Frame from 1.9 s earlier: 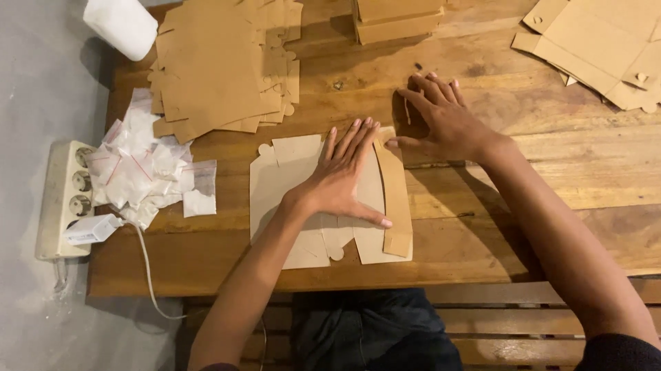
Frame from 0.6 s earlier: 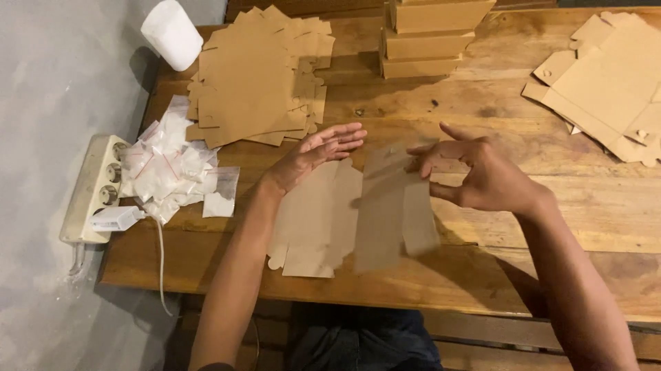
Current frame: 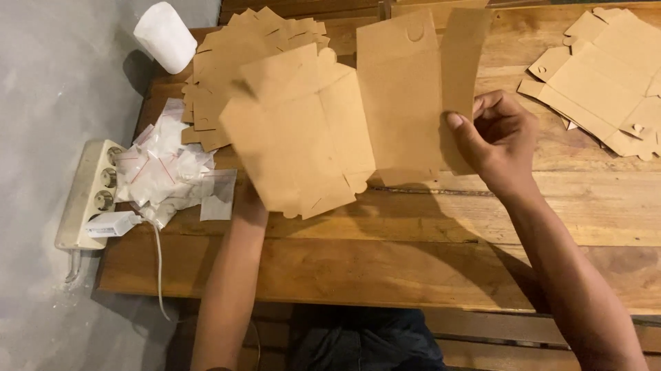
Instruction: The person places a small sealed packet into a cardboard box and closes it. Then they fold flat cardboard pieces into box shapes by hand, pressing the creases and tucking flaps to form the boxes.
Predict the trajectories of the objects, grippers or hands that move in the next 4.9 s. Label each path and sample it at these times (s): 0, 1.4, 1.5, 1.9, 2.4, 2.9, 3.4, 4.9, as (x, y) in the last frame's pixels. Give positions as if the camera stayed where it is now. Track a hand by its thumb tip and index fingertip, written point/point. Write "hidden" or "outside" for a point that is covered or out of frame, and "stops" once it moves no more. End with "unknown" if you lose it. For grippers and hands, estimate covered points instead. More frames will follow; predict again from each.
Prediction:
flat die-cut cardboard box blank: (359, 126) (343, 188) (338, 190) (337, 194) (350, 204) stops
left hand: (302, 120)/(334, 111) (391, 204)/(393, 161) (398, 208)/(391, 145) (395, 229)/(396, 166) (404, 225)/(418, 190) (404, 218)/(413, 193) (405, 219)/(398, 213) (401, 213)/(407, 188)
right hand: (450, 116)/(464, 112) (420, 170)/(411, 165) (402, 190)/(395, 178) (420, 180)/(419, 168) (415, 214)/(425, 117) (394, 257)/(390, 140) (384, 264)/(374, 149) (394, 243)/(394, 135)

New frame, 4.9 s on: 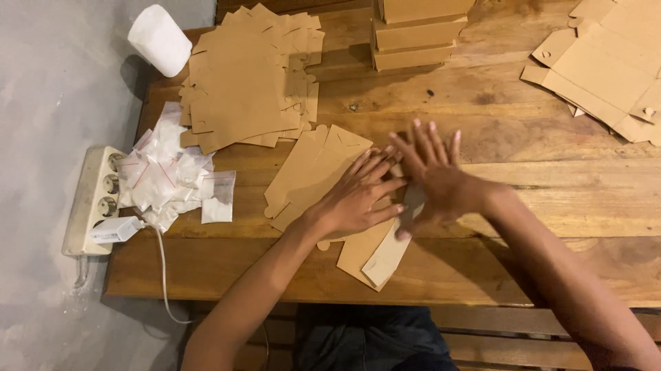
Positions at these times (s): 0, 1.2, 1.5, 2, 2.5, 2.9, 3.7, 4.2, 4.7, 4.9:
left hand: (400, 210)/(407, 184) (386, 212)/(380, 199) (400, 213)/(399, 187) (404, 206)/(417, 177) (404, 212)/(409, 183) (397, 213)/(395, 191) (402, 204)/(414, 179) (387, 212)/(377, 204) (402, 207)/(405, 184) (402, 203)/(414, 177)
right hand: (394, 241)/(391, 131) (378, 277)/(363, 153) (385, 258)/(380, 138) (420, 204)/(437, 103) (408, 221)/(392, 130) (384, 263)/(374, 144) (405, 234)/(404, 122) (376, 274)/(365, 152) (395, 251)/(386, 135) (410, 231)/(406, 122)

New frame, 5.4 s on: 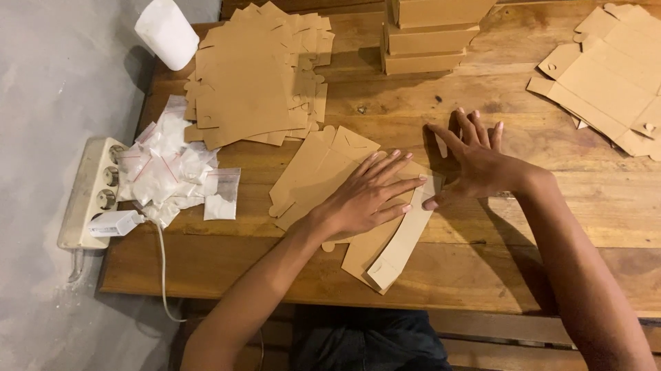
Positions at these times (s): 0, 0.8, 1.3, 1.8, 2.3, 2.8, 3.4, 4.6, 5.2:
left hand: (409, 207)/(424, 181) (410, 208)/(421, 183) (403, 213)/(394, 200) (408, 222)/(422, 182) (399, 267)/(424, 184) (386, 270)/(425, 186) (387, 270)/(416, 188) (392, 278)/(411, 195) (390, 275)/(423, 186)
right hand: (421, 219)/(428, 126) (409, 241)/(405, 138) (386, 275)/(380, 155) (410, 239)/(409, 127) (437, 204)/(453, 103) (440, 201)/(446, 102) (413, 239)/(402, 131) (411, 237)/(404, 138) (430, 210)/(437, 117)

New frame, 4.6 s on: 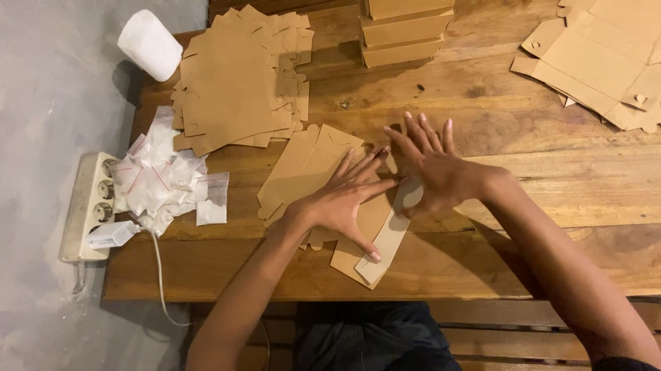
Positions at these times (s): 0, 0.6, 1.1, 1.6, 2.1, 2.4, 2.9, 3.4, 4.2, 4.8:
flat die-cut cardboard box blank: (342, 202) (340, 202) (339, 202) (340, 200) (338, 203) (334, 177) (353, 137) (346, 164) (339, 163) (339, 164)
left hand: (378, 269)/(396, 186) (376, 267)/(406, 176) (377, 268)/(398, 184) (368, 198)/(377, 180) (336, 142)/(347, 126) (325, 145)/(347, 129) (201, 140)/(239, 122) (297, 192)/(284, 131) (295, 120)/(299, 102) (380, 204)/(369, 141)
right hand: (399, 228)/(385, 129) (415, 200)/(417, 106) (397, 231)/(383, 131) (388, 253)/(365, 144) (401, 226)/(386, 222) (409, 166)/(409, 158) (440, 104)/(446, 102) (406, 159)/(414, 139) (412, 213)/(405, 197) (409, 192)/(393, 184)

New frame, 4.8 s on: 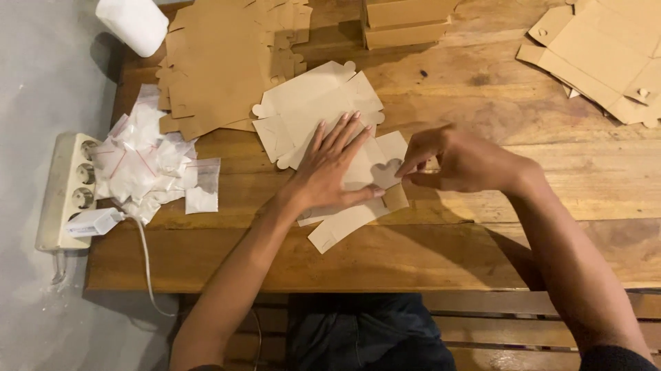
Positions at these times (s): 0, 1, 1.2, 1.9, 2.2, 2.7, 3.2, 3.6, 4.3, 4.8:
flat die-cut cardboard box blank: (339, 153) (352, 164) stops
left hand: (380, 195)/(371, 129) (390, 230)/(394, 149) stops
right hand: (412, 184)/(395, 175) (399, 243)/(376, 126) (395, 249)/(370, 130) (401, 237)/(381, 120) (390, 249)/(364, 134) (402, 236)/(383, 119) (398, 247)/(372, 131) (402, 237)/(379, 125) (404, 225)/(388, 117) (399, 246)/(372, 132)

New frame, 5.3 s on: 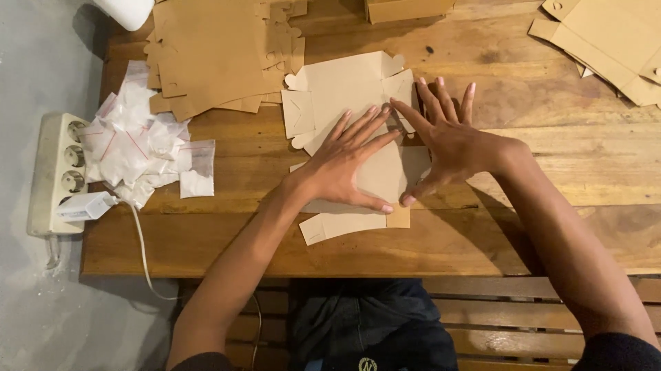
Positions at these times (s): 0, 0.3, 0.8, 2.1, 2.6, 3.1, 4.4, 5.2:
left hand: (390, 214)/(401, 131) (390, 213)/(398, 133) (390, 215)/(398, 131) (390, 214)/(396, 132) (390, 214)/(397, 131) (392, 214)/(397, 129) (389, 213)/(399, 132) (400, 195)/(394, 116)
right hand: (405, 209)/(389, 98) (404, 218)/(384, 103) (399, 227)/(371, 109) (401, 221)/(374, 110) (404, 211)/(379, 105) (396, 232)/(371, 113) (403, 212)/(394, 91) (328, 255)/(323, 244)

